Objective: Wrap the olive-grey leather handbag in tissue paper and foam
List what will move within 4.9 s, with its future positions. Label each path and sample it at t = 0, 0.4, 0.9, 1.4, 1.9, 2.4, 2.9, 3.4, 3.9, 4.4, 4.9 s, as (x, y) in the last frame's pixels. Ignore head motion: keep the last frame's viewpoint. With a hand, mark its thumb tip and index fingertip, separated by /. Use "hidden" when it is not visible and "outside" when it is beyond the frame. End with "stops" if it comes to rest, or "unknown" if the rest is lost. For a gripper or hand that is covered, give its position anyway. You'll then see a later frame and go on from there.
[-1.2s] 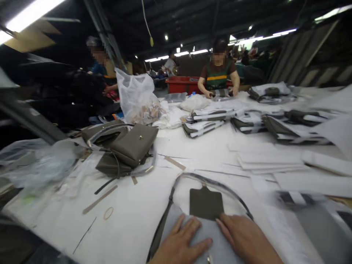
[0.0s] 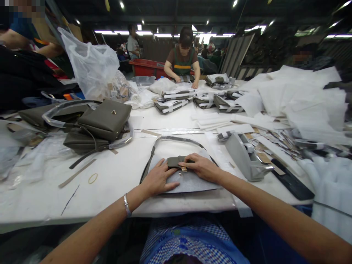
olive-grey leather handbag: (179, 170) (179, 170) (179, 169) (178, 170) (180, 171) (178, 172) (175, 162) (176, 167) (178, 170) stops
tissue paper sheet: (190, 183) (191, 185) (192, 185) (190, 184) (188, 184) (201, 165) (200, 158) (174, 174) (170, 181) (191, 187) (192, 184)
left hand: (178, 184)/(181, 168) (177, 186)/(175, 171) (174, 188)/(183, 184) (173, 187)/(183, 184) (175, 186)/(184, 183) (177, 173)/(176, 172) (175, 172)/(175, 173) (174, 161)/(175, 164) (151, 242)/(147, 258) (183, 193)/(187, 182) (175, 190)/(185, 183)
right hand: (189, 167)/(178, 165) (186, 173)/(176, 167) (185, 173)/(176, 168) (187, 171)/(178, 168) (182, 178)/(180, 173) (181, 180)/(181, 173) unknown

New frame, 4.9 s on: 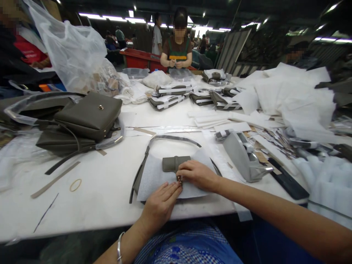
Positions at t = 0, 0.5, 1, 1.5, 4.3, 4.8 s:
tissue paper sheet: (190, 189) (161, 179) hidden hidden (166, 170) (163, 172)
white foam roll: hidden hidden hidden hidden outside (185, 202)
right hand: (181, 181)/(177, 178) (177, 181)/(176, 179) (222, 121)/(221, 120) (235, 116)/(236, 115) unknown

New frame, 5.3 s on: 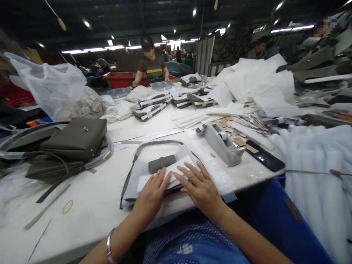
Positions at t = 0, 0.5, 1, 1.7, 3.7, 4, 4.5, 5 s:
flat white foam strip: (165, 175) (164, 175) (165, 177) (157, 179) (157, 167) (162, 169) (166, 172) (166, 175)
white foam roll: (171, 192) (133, 204) hidden hidden hidden hidden hidden hidden
long translucent paper band: hidden hidden hidden hidden hidden (202, 158) (188, 152) (179, 148)
left hand: (160, 188)/(171, 174) (171, 187)/(179, 174) (166, 185)/(179, 175) (165, 186)/(169, 176) (159, 177)/(167, 163) (165, 179)/(175, 168) (172, 183)/(182, 173) (176, 182)/(182, 173)
right hand: (187, 185)/(175, 177) (195, 183)/(182, 177) (203, 187)/(203, 171) (192, 177)/(190, 171) (182, 165)/(179, 156) (201, 157)/(195, 154) (196, 143)/(190, 138) (170, 145)/(173, 142)

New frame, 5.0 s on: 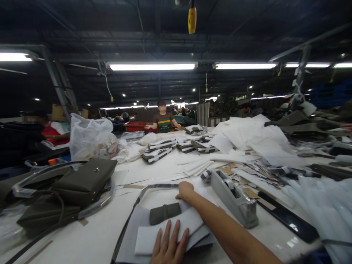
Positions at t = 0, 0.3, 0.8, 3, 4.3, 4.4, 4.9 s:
long translucent paper band: (184, 197) (182, 199) (182, 187) (198, 222) (203, 255) (203, 254) (195, 223)
left hand: (181, 245)/(187, 230) (180, 245)/(187, 230) (180, 248)/(188, 230) (172, 245)/(191, 233) (176, 247)/(191, 232) stops
right hand: (175, 191)/(178, 188) (177, 195)/(179, 192) (176, 189)/(177, 190) outside/(195, 252) (186, 219)/(185, 223) (192, 227)/(185, 223) (202, 255)/(193, 235)

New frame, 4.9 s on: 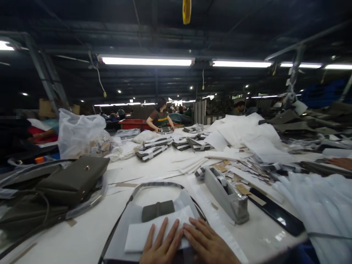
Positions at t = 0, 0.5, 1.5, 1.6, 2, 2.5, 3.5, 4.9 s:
tissue paper sheet: (127, 222) (127, 222) (125, 226) (124, 229) (126, 222) (128, 220) (125, 226) hidden
long translucent paper band: (187, 220) (187, 221) (193, 255) (192, 245) (189, 243) (187, 235) (191, 231) (188, 218)
left hand: (166, 243)/(182, 231) (177, 251)/(184, 232) (178, 250)/(184, 231) (178, 249)/(184, 231) (173, 245)/(183, 231) (176, 246)/(182, 226) (177, 243)/(185, 227) unknown
right hand: (193, 252)/(185, 232) (201, 249)/(183, 233) outside/(197, 246) outside/(187, 244) (194, 254)/(191, 254) (192, 255)/(190, 257) (197, 234)/(185, 224) (200, 238)/(191, 231)

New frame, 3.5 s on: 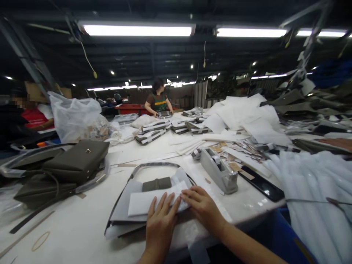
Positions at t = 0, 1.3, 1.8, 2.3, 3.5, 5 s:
long translucent paper band: (184, 199) (183, 190) (183, 188) (188, 232) (176, 181) hidden
right hand: (190, 201)/(179, 194) (192, 204)/(185, 200) unknown

